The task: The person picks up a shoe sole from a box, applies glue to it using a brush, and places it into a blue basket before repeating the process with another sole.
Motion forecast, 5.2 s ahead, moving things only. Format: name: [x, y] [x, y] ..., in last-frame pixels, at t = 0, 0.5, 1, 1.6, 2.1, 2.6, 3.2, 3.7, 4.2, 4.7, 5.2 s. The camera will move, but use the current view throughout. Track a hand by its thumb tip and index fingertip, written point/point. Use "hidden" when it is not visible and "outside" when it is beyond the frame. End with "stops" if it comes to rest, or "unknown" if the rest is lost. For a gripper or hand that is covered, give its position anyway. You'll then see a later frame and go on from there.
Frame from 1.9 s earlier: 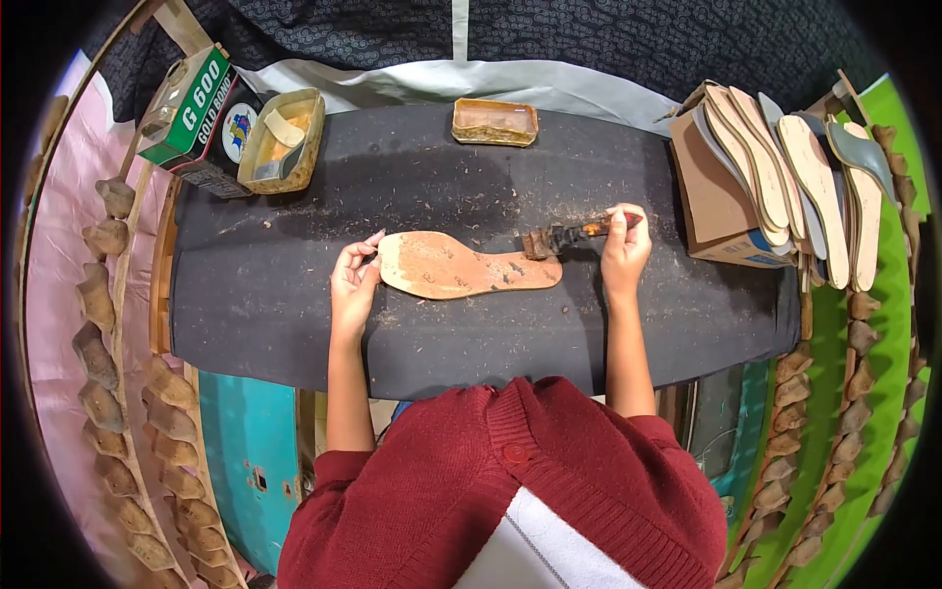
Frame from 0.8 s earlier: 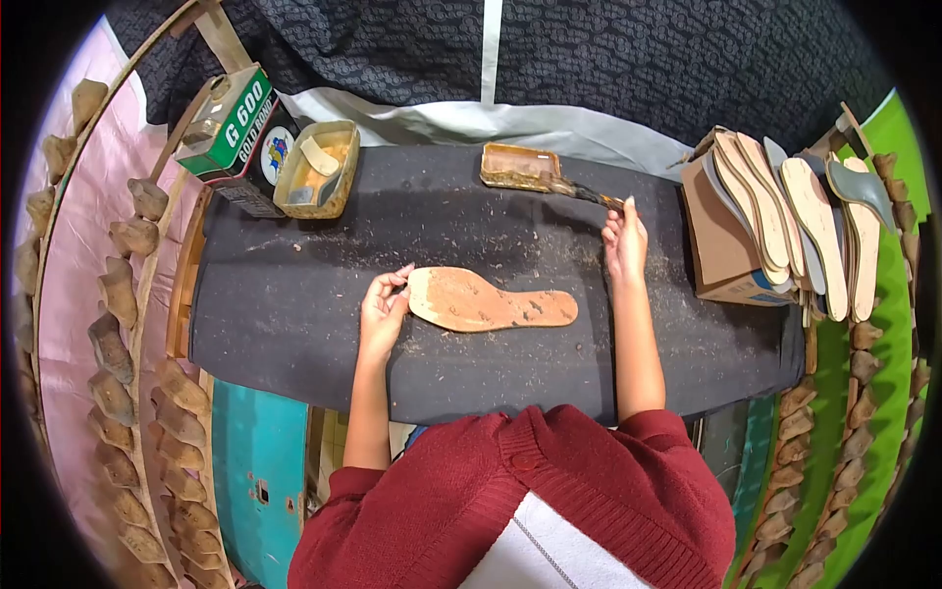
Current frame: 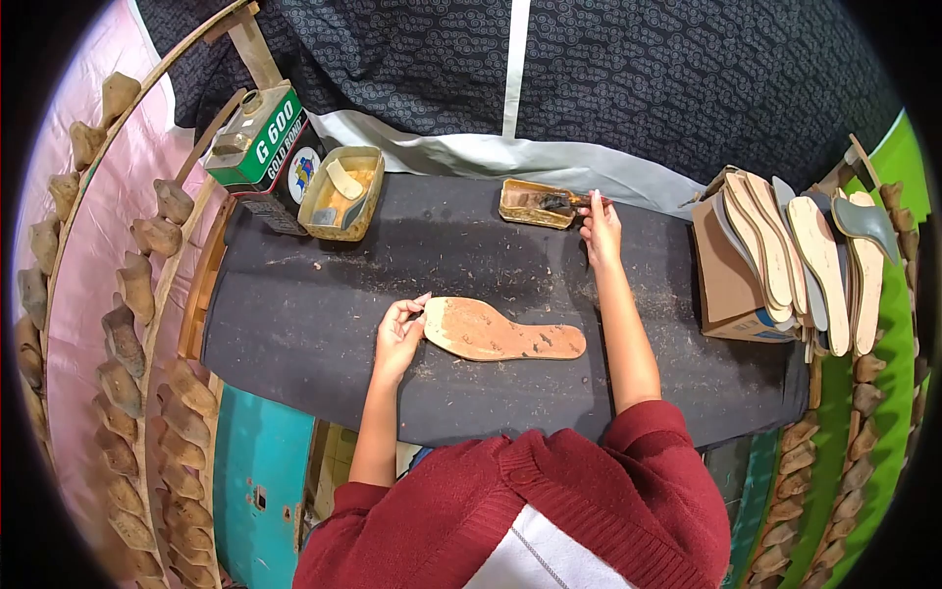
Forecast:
tan insole with dark specks: [500, 334] [502, 336] [490, 340] [571, 521] outside outside [366, 565] [366, 545] [365, 542] [346, 580] hidden
left hand: [424, 316]/[420, 309] [423, 317]/[418, 306] [427, 286]/[413, 278] [530, 395]/[501, 400] [436, 581]/[426, 560] [353, 587]/[352, 578] [336, 560]/[339, 557] [335, 534]/[338, 533] [334, 536]/[335, 533] [341, 543]/[336, 536] [539, 503]/[537, 492]
right hand: [597, 192]/[589, 197] [604, 199]/[595, 205] [544, 248]/[534, 242] [574, 371]/[561, 354] [469, 555]/[460, 538] [360, 578]/[360, 571] [364, 552]/[363, 545] [376, 538]/[376, 532] [379, 543]/[376, 536] [396, 548]/[386, 538] [604, 519]/[609, 505]

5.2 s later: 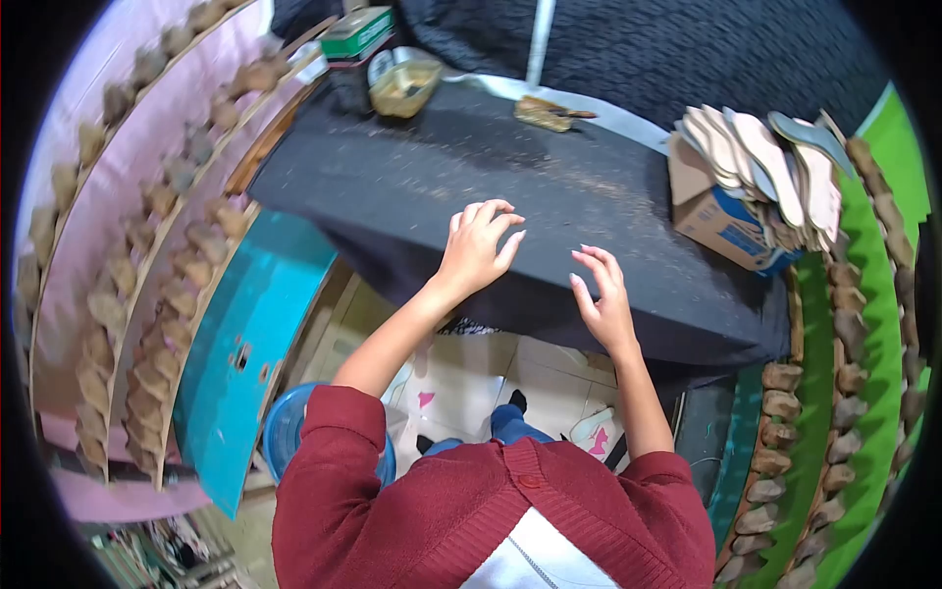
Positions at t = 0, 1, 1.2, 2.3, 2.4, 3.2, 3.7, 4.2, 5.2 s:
glue brush with worn wooden handle: [561, 110] [561, 110] [561, 110] [561, 110] [561, 110] [567, 113] [559, 86] [559, 79] [517, 149]
cream insole with brown heel tip: [773, 165] [781, 172] [781, 170] [521, 167] [517, 163] [509, 161] stops
left hand: [518, 237]/[517, 223] [737, 113]/[720, 96] [739, 115]/[727, 99] [455, 167]/[453, 155] [448, 164]/[448, 154] [460, 180]/[465, 139] [463, 179]/[465, 142] unknown
right hand: [577, 279]/[579, 256] [786, 230]/[803, 226] [785, 229]/[801, 226] [579, 204]/[585, 187] [576, 201]/[579, 184] [590, 108]/[593, 113] [574, 76]/[574, 77] [573, 74]/[571, 71] [557, 145]/[551, 144]

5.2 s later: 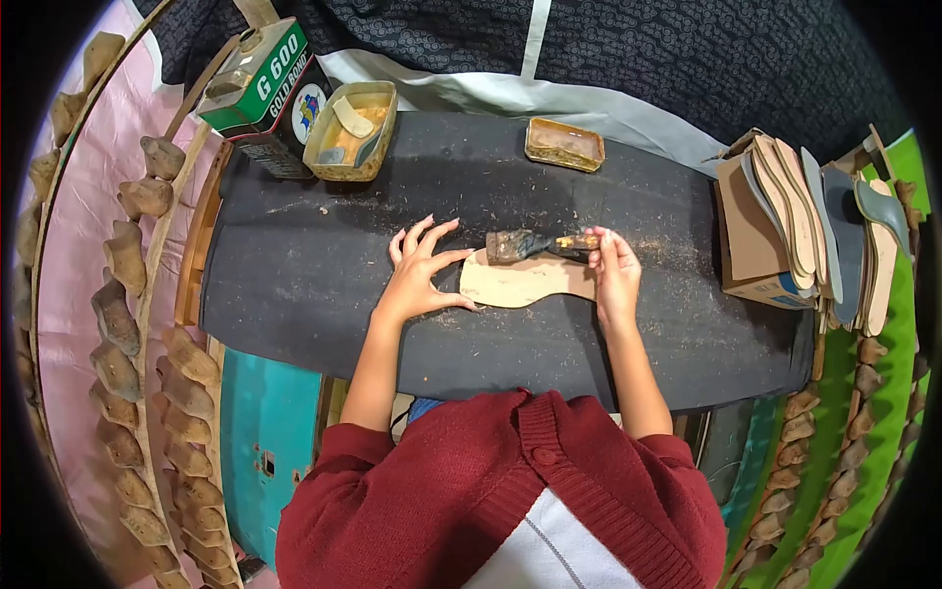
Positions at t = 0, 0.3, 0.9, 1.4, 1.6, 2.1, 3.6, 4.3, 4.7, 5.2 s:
glue brush with worn wooden handle: [548, 243] [539, 249] [568, 251] [591, 257] [583, 256] [600, 260] [531, 247] [527, 257] [594, 263] [530, 268]
right hand: [606, 235]/[594, 228] [595, 241]/[586, 233] [627, 250]/[620, 239] [645, 256]/[638, 247] [639, 258]/[633, 248] [650, 267]/[645, 258] [563, 232]/[567, 227] [567, 247]/[568, 236] [639, 249]/[638, 246] [571, 256]/[569, 250]

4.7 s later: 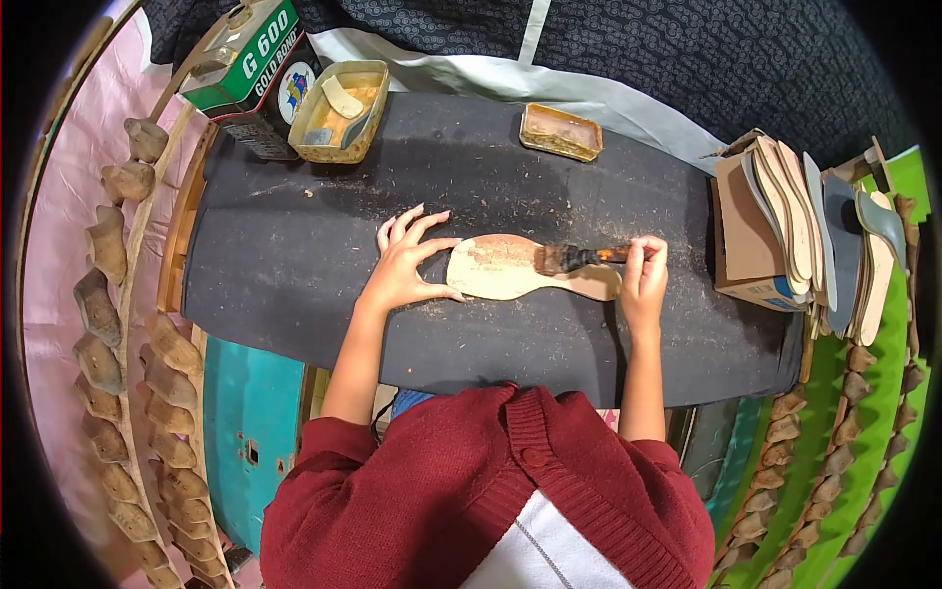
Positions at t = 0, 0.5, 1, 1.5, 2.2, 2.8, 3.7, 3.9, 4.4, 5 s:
glue brush with worn wooden handle: [589, 256] [522, 259] [604, 269] [527, 264] [602, 270] [553, 268] [565, 261] [598, 263] [538, 271] [542, 277]
right hand: [636, 244]/[634, 241] [565, 249]/[563, 242] [650, 262]/[648, 257] [568, 253]/[569, 243] [648, 257]/[642, 256] [600, 254]/[597, 251] [612, 244]/[607, 243] [643, 247]/[637, 246] [585, 253]/[580, 250] [595, 261]/[587, 258]

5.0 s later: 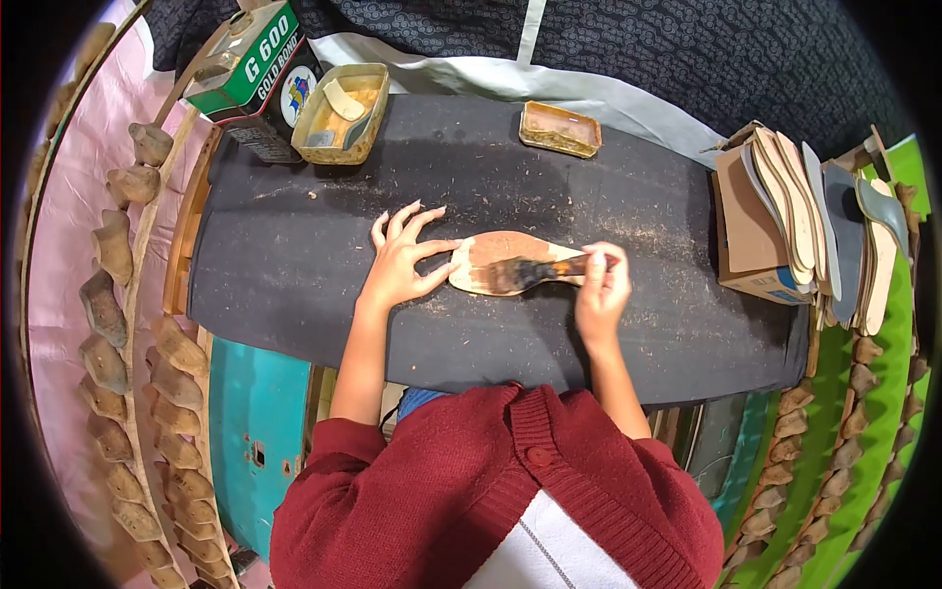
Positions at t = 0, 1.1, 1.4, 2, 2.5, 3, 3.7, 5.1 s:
glue brush with worn wooden handle: [543, 271] [550, 274] [593, 267] [582, 262] [529, 261] [610, 264] [628, 266] [611, 104]
right hand: [595, 253]/[588, 251] [595, 255]/[590, 250] [643, 255]/[635, 251] [630, 249]/[624, 245] [578, 246]/[574, 241] [657, 251]/[650, 249] [670, 250]/[664, 249] [629, 81]/[631, 84]

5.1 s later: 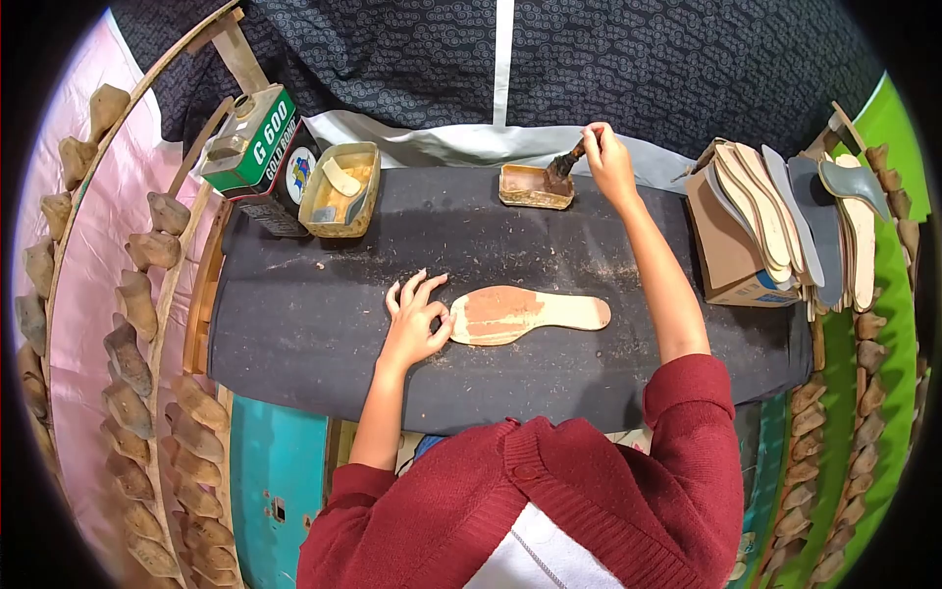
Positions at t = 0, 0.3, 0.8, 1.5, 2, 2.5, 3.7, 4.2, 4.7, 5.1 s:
glue brush with worn wooden handle: [573, 156] [582, 163] [592, 277] [596, 299] [581, 299] [626, 307] [553, 321] [603, 316] [613, 323] [587, 309]
left hand: [450, 319]/[441, 320] [452, 321]/[439, 328] [449, 320]/[441, 324] [445, 317]/[435, 322] [445, 315]/[442, 300] stops
right hand: [585, 132]/[588, 134] [607, 137]/[606, 138] [637, 256]/[626, 259] [638, 289]/[630, 287] [626, 286]/[618, 283] [666, 296]/[660, 292] [593, 304]/[590, 300] [631, 301]/[629, 298] [645, 307]/[642, 307] [629, 301]/[627, 295]

